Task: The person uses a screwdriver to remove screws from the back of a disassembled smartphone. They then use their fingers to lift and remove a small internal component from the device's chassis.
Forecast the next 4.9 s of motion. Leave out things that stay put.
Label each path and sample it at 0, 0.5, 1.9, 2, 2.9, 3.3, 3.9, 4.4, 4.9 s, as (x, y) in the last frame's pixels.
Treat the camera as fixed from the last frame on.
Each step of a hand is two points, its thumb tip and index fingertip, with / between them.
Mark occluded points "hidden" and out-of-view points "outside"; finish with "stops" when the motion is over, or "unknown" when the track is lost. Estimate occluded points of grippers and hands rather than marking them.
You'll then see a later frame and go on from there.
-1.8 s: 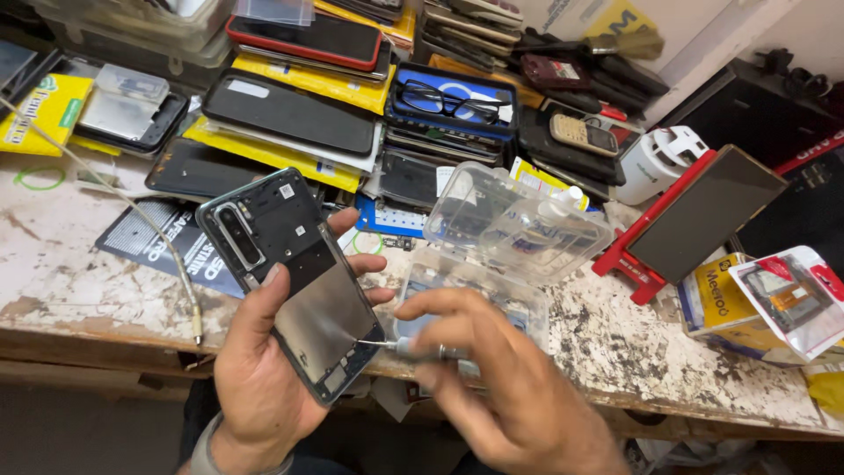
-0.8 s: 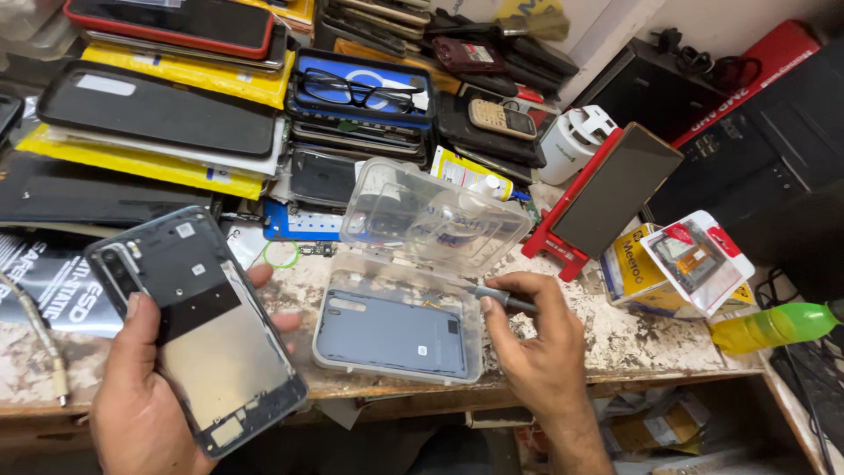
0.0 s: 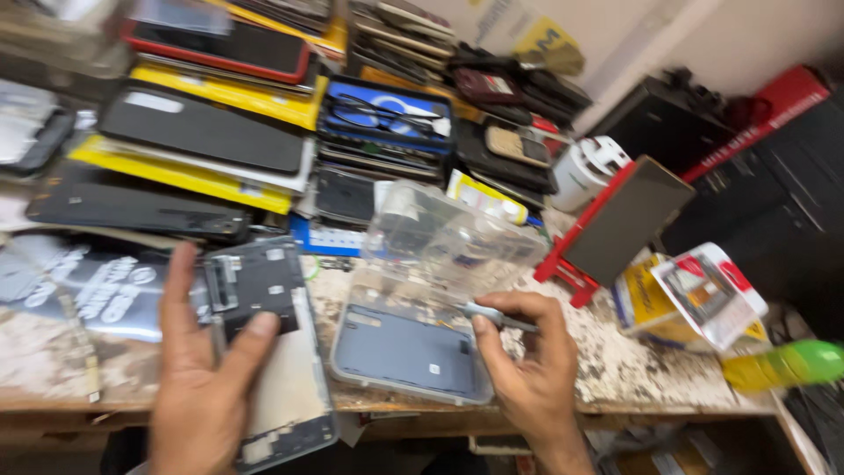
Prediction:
smartphone with back cover removed: (269, 354) (274, 368) (270, 372) (257, 367) (174, 345) (170, 340) (166, 300) (157, 284) (160, 291)
small silver precision screwdriver: (488, 314) (372, 344) (376, 347) (385, 351) (317, 433) (306, 420) (269, 367) (269, 344) (254, 360)
left hand: (263, 320)/(209, 251) (291, 340)/(306, 328) (269, 335)/(261, 278) (255, 331)/(210, 253) (134, 319)/(111, 220) (129, 312)/(102, 217) (111, 259)/(156, 204) (96, 243)/(159, 194) (87, 250)/(158, 200)
right hand: (480, 320)/(499, 302) (373, 358)/(400, 340) (375, 364)/(406, 348) (386, 367)/(420, 350) (326, 446)/(346, 436) (313, 432)/(327, 400) (268, 382)/(246, 343) (288, 349)/(257, 306) (265, 371)/(248, 337)

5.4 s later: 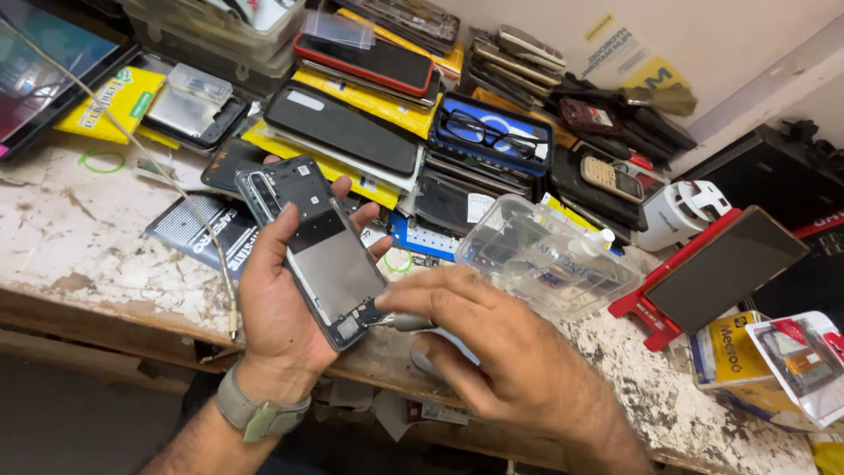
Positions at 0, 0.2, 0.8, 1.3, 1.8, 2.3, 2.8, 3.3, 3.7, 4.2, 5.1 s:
smartphone with back cover removed: (316, 251) (326, 261) (321, 265) (318, 262) (375, 317) (385, 326) (388, 326) (387, 327) (384, 327) (373, 316) (339, 294)
small silver precision screwdriver: (407, 321) (412, 324) (394, 333) (461, 305) (470, 296) (465, 301) (468, 303) (468, 309) (464, 312) (488, 312) (416, 390)
left hand: (285, 209)/(330, 176) (289, 218)/(331, 182) (286, 220)/(337, 191) (266, 219)/(312, 194) (379, 290)/(393, 273) (394, 296)/(401, 290) (395, 293)/(404, 289) (395, 294)/(404, 289) (393, 295)/(402, 290) (367, 279)/(324, 214) (326, 259)/(299, 181)
right hand: (417, 336)/(400, 302) (403, 336)/(390, 302) (404, 342)/(400, 318) (465, 315)/(462, 291) (472, 307)/(474, 280) (466, 313)/(467, 286) (468, 316)/(471, 291) (467, 322)/(471, 299) (461, 327)/(465, 302) (489, 330)/(501, 307) (421, 403)/(435, 388)

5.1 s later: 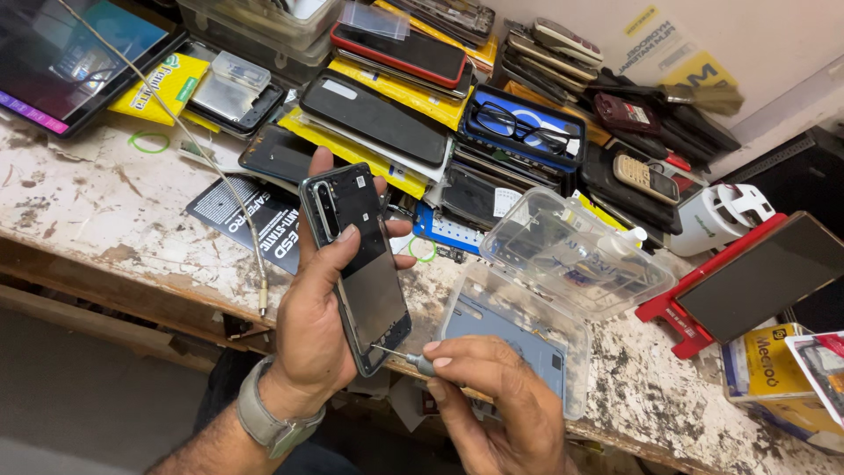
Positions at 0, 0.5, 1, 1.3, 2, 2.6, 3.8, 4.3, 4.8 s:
smartphone with back cover removed: (359, 268) (359, 269) (358, 272) (362, 273) (373, 277) (373, 278) (395, 385) (462, 334) (471, 338)
small silver precision screwdriver: (429, 365) (434, 356) (430, 360) (438, 359) (436, 355) (438, 363) (594, 327) (578, 349) (563, 354)
left hand: (347, 231)/(325, 157) (351, 239)/(330, 163) (351, 240)/(329, 166) (358, 241)/(336, 165) (370, 243)/(350, 169) (369, 248)/(350, 172) (407, 395)/(412, 324) (484, 333)/(496, 310) (491, 332)/(498, 326)
right hand: (434, 380)/(448, 363) (448, 375)/(455, 345) (455, 370)/(467, 364) (454, 371)/(463, 359) (451, 367)/(440, 337) (449, 385)/(448, 357) (582, 324)/(590, 312) (582, 363)/(608, 351) (568, 366)/(598, 357)

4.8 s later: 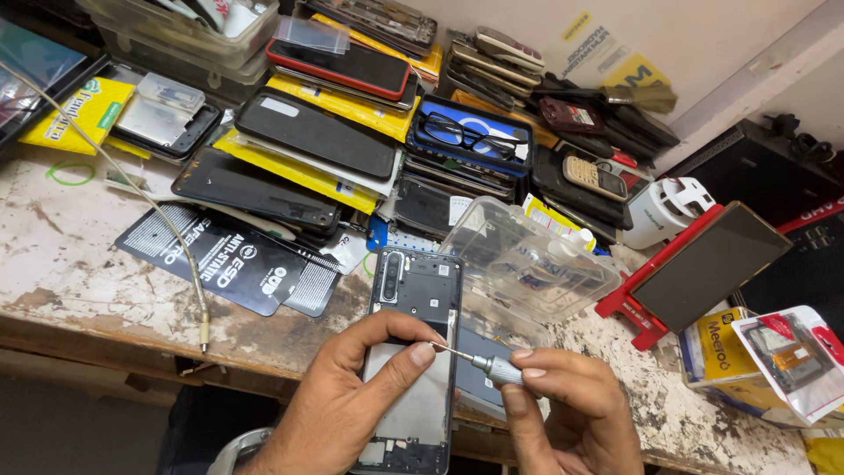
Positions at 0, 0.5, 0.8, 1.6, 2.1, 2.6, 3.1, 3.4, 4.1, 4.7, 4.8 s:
smartphone with back cover removed: (409, 363) (407, 370) (400, 368) (294, 308) (311, 322) (308, 324) (300, 325) (302, 328) (311, 327) (347, 354) (351, 359)
small silver precision screwdriver: (502, 371) (500, 384) (489, 388) (425, 382) (419, 387) (422, 385) (413, 386) (434, 392) (418, 391) (456, 427) (444, 438)
left hand: (428, 355)/(438, 348) (424, 358)/(438, 354) (416, 358)/(434, 354) (279, 293)/(294, 235) (301, 313)/(311, 251) (298, 313)/(303, 250) (293, 314)/(302, 248) (291, 320)/(297, 252) (301, 322)/(304, 255) (337, 346)/(351, 325) (342, 366)/(356, 330)
right hand: (509, 383)/(535, 372) (501, 393)/(529, 389) (485, 398)/(517, 396) (427, 392)/(450, 391) (422, 398)/(436, 376) (425, 411)/(425, 383) (432, 406)/(435, 374) (433, 415)/(442, 386) (425, 407)/(440, 386) (406, 430)/(404, 409) (387, 445)/(400, 422)

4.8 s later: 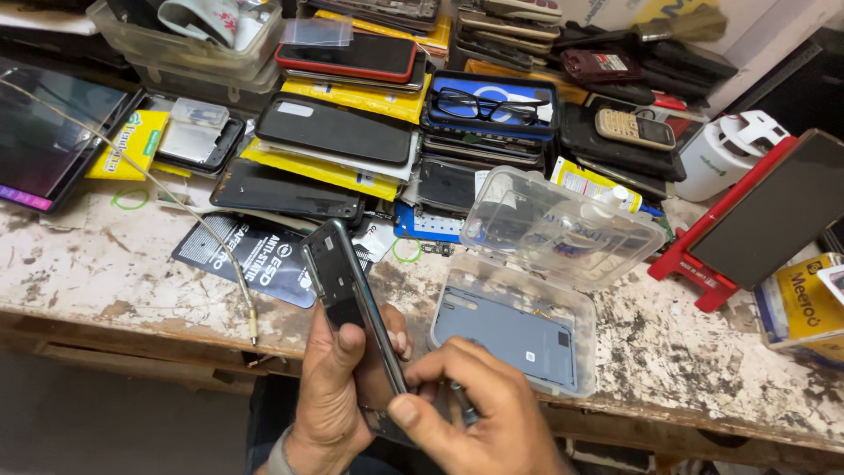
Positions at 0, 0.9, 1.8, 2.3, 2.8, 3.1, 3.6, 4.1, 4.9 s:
smartphone with back cover removed: (361, 330) (358, 327) (361, 279) (367, 268) (353, 274) (358, 278) (352, 280) stops
small silver precision screwdriver: (463, 402) (458, 386) (705, 354) (711, 336) (585, 300) (586, 286) (449, 249) (449, 258) (445, 267)
left hand: (347, 335)/(367, 302) (373, 325)/(360, 286) (378, 275)/(359, 234) (382, 264)/(362, 225) (372, 273)/(351, 233) (373, 274)/(314, 192) (367, 266)/(381, 250) (369, 263)/(381, 259) (369, 269)/(379, 264)
right hand: (404, 410)/(418, 388) (399, 393)/(423, 378) (775, 309)/(746, 296) (712, 345)/(736, 330) (577, 303)/(592, 297) (592, 289)/(613, 282) (466, 249)/(481, 239) (460, 259)/(477, 251) (452, 276)/(477, 264)

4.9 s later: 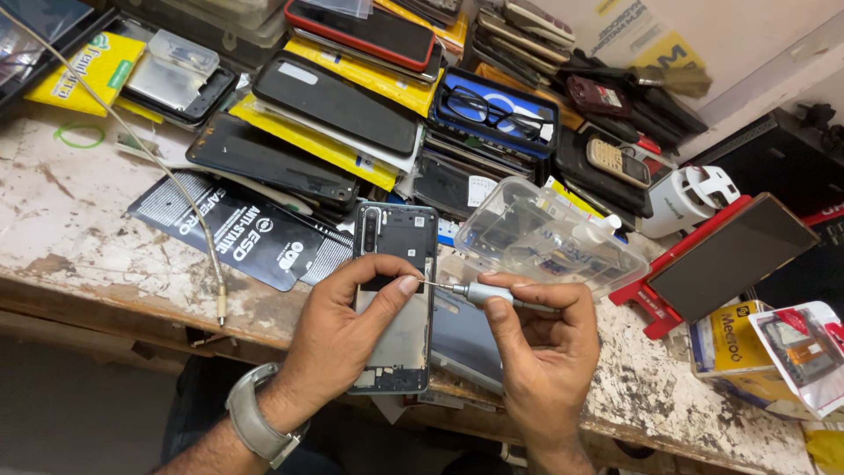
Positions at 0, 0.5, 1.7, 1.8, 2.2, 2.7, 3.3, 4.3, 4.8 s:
smartphone with back cover removed: (392, 298) (391, 298) (393, 297) (392, 297) (391, 296) (385, 294) (382, 292) (370, 282) (367, 263)
small silver precision screwdriver: (489, 293) (488, 293) (485, 293) (485, 293) (483, 289) (476, 280) (470, 274) (457, 263) (494, 346)
left hand: (411, 284)/(417, 279) (410, 284)/(417, 280) (408, 279)/(416, 274) (407, 281)/(416, 277) (407, 278)/(415, 275) (402, 270)/(412, 270) (396, 264)/(409, 266) (385, 255)/(394, 256) (359, 226)/(367, 229)
right hand: (496, 303)/(522, 295) (494, 305)/(523, 296) (488, 308)/(518, 295) (490, 309)/(518, 297) (488, 305)/(518, 292) (481, 289)/(511, 281) (475, 284)/(505, 274) (462, 273)/(490, 263) (455, 333)/(462, 296)

